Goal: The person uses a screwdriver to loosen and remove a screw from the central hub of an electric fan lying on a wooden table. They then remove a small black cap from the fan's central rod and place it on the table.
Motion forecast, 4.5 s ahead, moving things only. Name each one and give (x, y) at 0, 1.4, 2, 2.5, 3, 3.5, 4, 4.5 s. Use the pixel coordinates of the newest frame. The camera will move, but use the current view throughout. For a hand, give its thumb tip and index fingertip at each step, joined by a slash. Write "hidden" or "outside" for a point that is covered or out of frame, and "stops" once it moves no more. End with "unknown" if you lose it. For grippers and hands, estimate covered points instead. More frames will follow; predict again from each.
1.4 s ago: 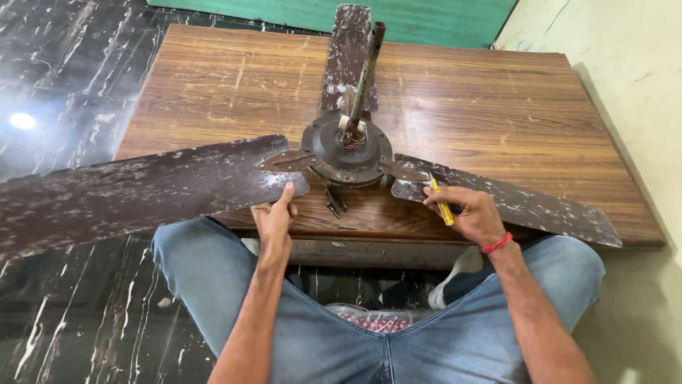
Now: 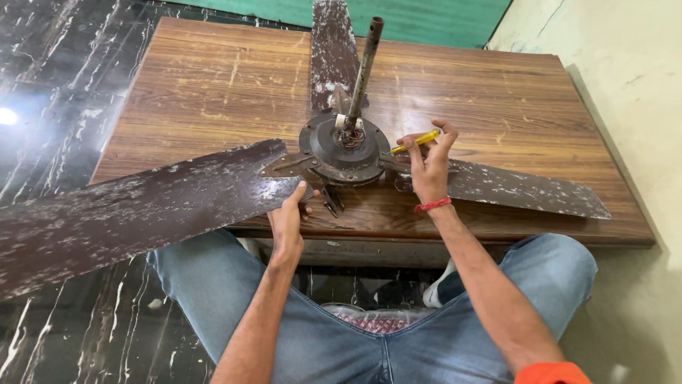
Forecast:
yellow screwdriver: (416, 142) (405, 147) (400, 146) stops
right hand: (406, 140)/(429, 121) (395, 149)/(415, 124) (395, 143)/(403, 123) (393, 143)/(394, 125) (388, 139)/(395, 120) (393, 138)/(400, 121) (399, 136)/(404, 122) (401, 136)/(404, 123)

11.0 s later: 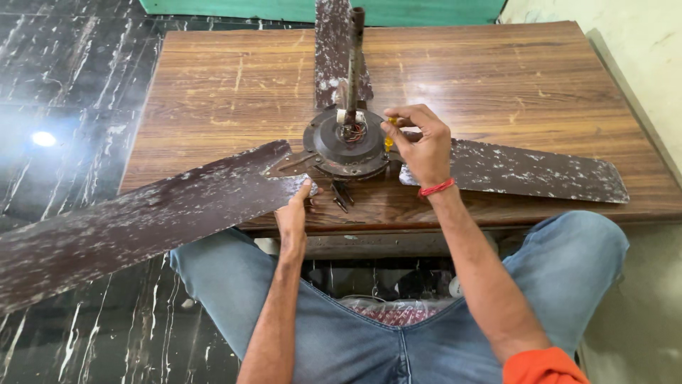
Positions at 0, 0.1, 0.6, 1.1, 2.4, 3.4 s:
left hand: (309, 181)/(309, 181) (309, 181)/(308, 181) (308, 182)/(311, 181) (354, 187)/(358, 196) (393, 198)/(382, 162) (392, 202)/(383, 161)
right hand: (382, 125)/(385, 112) (381, 126)/(383, 114) (393, 131)/(391, 118) (395, 130)/(393, 117) (405, 130)/(404, 119) (404, 130)/(402, 117)

